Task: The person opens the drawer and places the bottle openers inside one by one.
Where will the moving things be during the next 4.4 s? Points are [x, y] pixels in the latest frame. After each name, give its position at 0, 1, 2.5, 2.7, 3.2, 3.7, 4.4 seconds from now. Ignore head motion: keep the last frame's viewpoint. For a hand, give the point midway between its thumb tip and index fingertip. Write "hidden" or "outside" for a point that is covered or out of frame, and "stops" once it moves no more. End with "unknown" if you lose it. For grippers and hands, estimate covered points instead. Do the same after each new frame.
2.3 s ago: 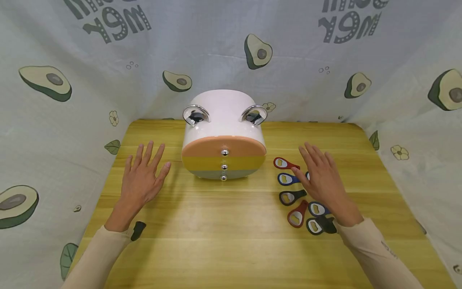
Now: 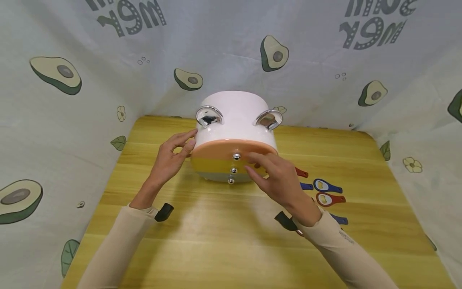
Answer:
orange drawer: [235, 152] [233, 153] [235, 170] stops
right hand: [255, 164] [242, 164] [243, 199] [243, 200] [253, 205] [292, 207] [327, 233]

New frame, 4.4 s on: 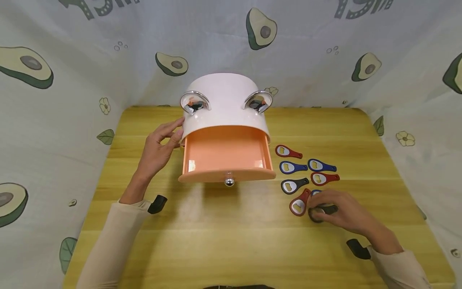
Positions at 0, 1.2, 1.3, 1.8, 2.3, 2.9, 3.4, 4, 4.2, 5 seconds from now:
black bottle opener: [322, 212] [322, 207] [322, 202] [309, 169] [280, 150] [218, 151] [209, 151] [207, 154] stops
right hand: [321, 214] [321, 214] [321, 209] [308, 178] [278, 158] [219, 160] [210, 158] [222, 152] [236, 149] [284, 143]

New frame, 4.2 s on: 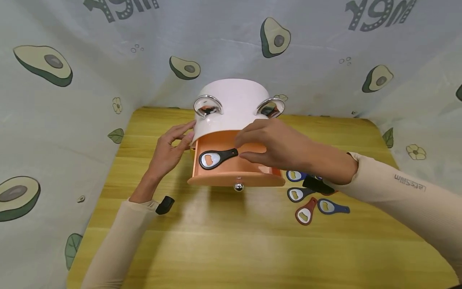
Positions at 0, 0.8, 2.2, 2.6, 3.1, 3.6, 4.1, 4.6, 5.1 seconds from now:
red bottle opener: [305, 212] [305, 212] [305, 213] [305, 213] [304, 213] [308, 197] [309, 170] [296, 154] [269, 155]
right hand: [247, 154] [295, 151] [316, 221] [311, 222] [310, 222] [313, 205] [313, 179] [301, 165] [274, 165]

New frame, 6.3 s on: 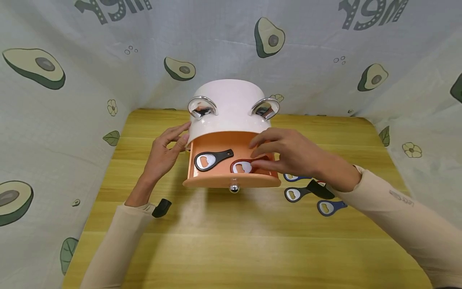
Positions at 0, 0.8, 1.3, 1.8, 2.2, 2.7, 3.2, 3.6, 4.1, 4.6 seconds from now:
orange drawer: [232, 162] [232, 162] [232, 162] [232, 162] [231, 155] [231, 145] stops
right hand: [264, 165] [257, 193] [241, 203] [238, 195] [237, 178] [238, 157] [239, 154] [239, 168] [237, 168] [237, 172]

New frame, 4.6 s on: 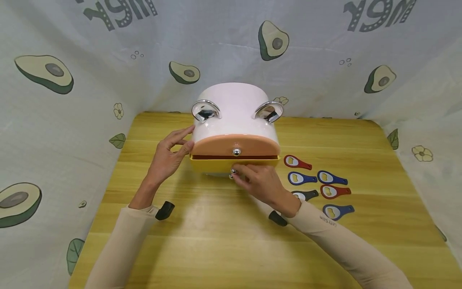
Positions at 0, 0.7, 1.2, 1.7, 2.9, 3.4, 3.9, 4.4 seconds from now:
yellow drawer: [234, 165] [235, 172] [234, 177] stops
right hand: [241, 175] [240, 191] [240, 203] [240, 208] [297, 211] [309, 204] stops

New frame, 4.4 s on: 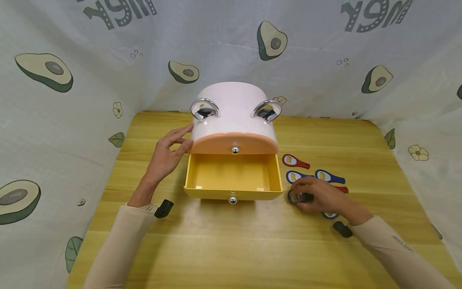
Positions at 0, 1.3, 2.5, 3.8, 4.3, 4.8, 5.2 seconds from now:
black bottle opener: [301, 197] [295, 166] [225, 181] [229, 179] stops
right hand: [305, 202] [294, 173] [220, 182] [306, 179] [324, 199] [334, 213] [336, 216]

